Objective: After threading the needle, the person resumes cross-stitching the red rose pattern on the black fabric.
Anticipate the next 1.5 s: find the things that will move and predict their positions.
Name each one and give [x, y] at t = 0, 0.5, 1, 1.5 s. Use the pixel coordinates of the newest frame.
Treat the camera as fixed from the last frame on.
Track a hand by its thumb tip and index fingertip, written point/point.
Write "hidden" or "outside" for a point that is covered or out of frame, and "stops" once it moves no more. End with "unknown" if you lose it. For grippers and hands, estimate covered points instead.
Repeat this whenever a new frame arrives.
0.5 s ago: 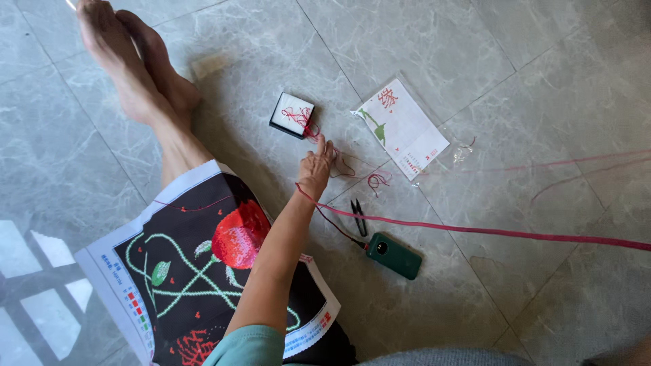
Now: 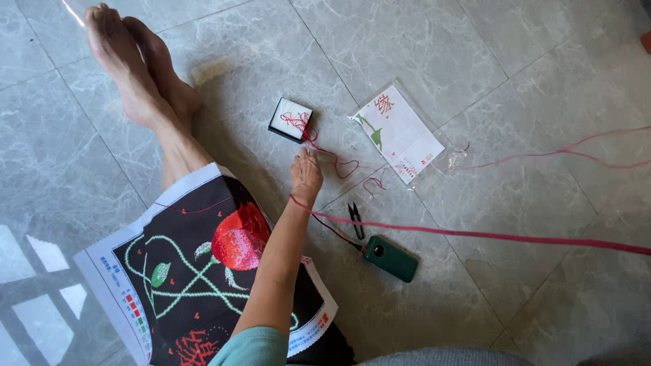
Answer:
single red thread strand: hidden [560, 157] [290, 163] [307, 151]
left hand: [312, 165]/[314, 157] [358, 288]/[371, 261] [303, 187]/[287, 129] [179, 240]/[166, 262]

